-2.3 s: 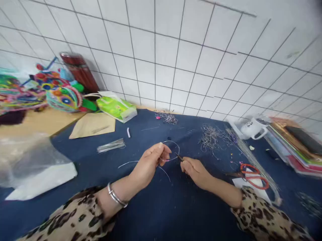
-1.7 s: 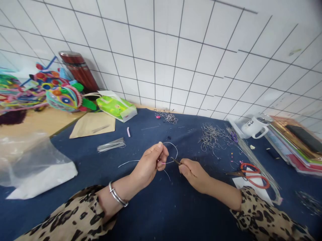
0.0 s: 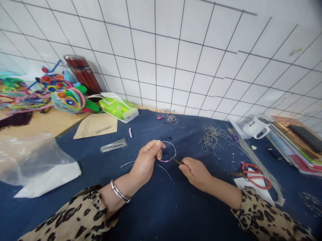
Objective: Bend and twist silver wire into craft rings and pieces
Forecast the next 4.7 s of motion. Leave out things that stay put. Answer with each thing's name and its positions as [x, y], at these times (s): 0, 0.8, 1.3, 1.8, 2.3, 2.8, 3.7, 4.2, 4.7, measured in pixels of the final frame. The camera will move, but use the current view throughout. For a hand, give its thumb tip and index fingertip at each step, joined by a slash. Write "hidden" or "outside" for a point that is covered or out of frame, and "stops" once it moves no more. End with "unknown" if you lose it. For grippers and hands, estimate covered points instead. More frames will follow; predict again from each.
silver wire ring with pink joint: [167, 151] [166, 155] [165, 153] [166, 152] [171, 148] [173, 148] [164, 152] [172, 163] [175, 160]
yellow-handled pliers: [184, 167] [184, 169] [184, 168] [185, 167] [193, 160] [197, 160] [195, 163] [202, 171] [202, 171]
left hand: [161, 142]/[165, 148] [166, 145]/[168, 148] [163, 143]/[166, 147] [162, 142]/[165, 146] [165, 144]/[167, 148] [167, 146]/[170, 149] [165, 143]/[167, 145] [173, 155]/[175, 156] [173, 153]/[175, 156]
right hand: [180, 166]/[186, 171] [178, 169]/[184, 173] [179, 167]/[186, 172] [181, 166]/[187, 172] [187, 157]/[188, 167] [189, 156]/[190, 166] [186, 161]/[189, 168] [183, 167]/[183, 167] [185, 157]/[185, 162]

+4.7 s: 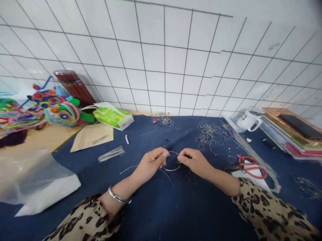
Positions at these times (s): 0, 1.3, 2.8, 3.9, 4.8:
silver wire ring with pink joint: [172, 161] [173, 161] [173, 152] [153, 152] [153, 152]
left hand: [168, 154]/[170, 156] [169, 157]/[173, 156] [168, 152]/[170, 154] [141, 136]/[143, 132] [156, 156]/[160, 146]

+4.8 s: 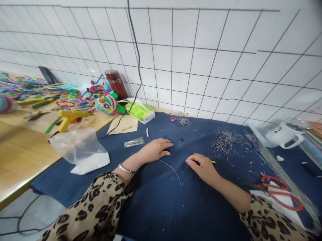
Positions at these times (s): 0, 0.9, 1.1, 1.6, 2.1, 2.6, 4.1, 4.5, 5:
left hand: [170, 153]/[175, 145] [166, 157]/[172, 143] [165, 156]/[174, 142] [165, 155]/[174, 141] [167, 143]/[171, 140] [173, 156]/[178, 148] [173, 158]/[179, 150] [175, 157]/[181, 146] [168, 147]/[168, 145]
right hand: [190, 161]/[187, 164] [190, 161]/[188, 165] [189, 166]/[188, 169] [188, 167]/[186, 167] [187, 169]/[184, 170] [185, 171]/[183, 167] [184, 175]/[188, 171] [184, 175]/[188, 171] [177, 150]/[178, 148]

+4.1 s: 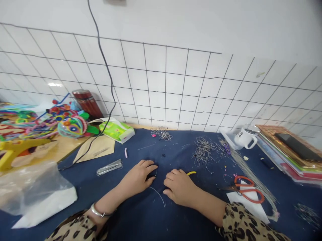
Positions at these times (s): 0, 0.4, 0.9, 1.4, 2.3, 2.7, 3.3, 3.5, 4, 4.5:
silver wire ring with pink joint: [151, 173] [151, 173] [150, 170] [152, 164] [154, 164] [153, 164] [152, 168] [152, 168] [161, 161] [159, 162]
left hand: [153, 176]/[160, 167] [155, 175]/[161, 162] [148, 166]/[148, 163] [148, 160]/[149, 160] [148, 158]/[149, 162] [147, 159]/[148, 162] [149, 161]/[149, 166] [148, 161]/[148, 166] [145, 157]/[151, 158] [156, 173]/[158, 169]
right hand: [165, 193]/[169, 188] [164, 193]/[168, 188] [157, 168]/[158, 165] [159, 163]/[158, 165] [161, 161]/[160, 166] [161, 162]/[160, 166] [159, 164]/[155, 160] [159, 164]/[154, 161] [163, 156]/[163, 158] [162, 157]/[162, 160]

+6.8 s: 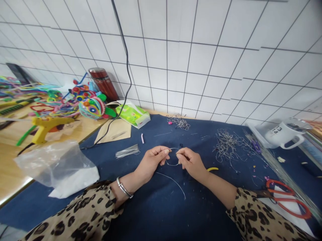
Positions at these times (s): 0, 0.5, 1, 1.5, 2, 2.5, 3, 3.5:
silver wire ring with pink joint: [173, 157] [176, 164] [177, 158] [176, 162] [176, 157] [175, 159] [175, 161] [175, 161]
left hand: [169, 151]/[171, 151] [174, 157]/[176, 157] [172, 156]/[174, 153] [171, 157]/[173, 155] [171, 154]/[174, 150] [171, 154]/[173, 156] stops

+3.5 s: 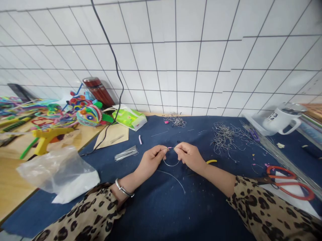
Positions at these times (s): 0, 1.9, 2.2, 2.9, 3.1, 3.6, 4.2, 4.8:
left hand: [167, 150]/[169, 152] [163, 164]/[169, 147] [163, 165]/[169, 147] [171, 163]/[173, 145] [168, 159]/[170, 145] [167, 163]/[172, 150] [168, 161]/[170, 150] [168, 160]/[171, 149]

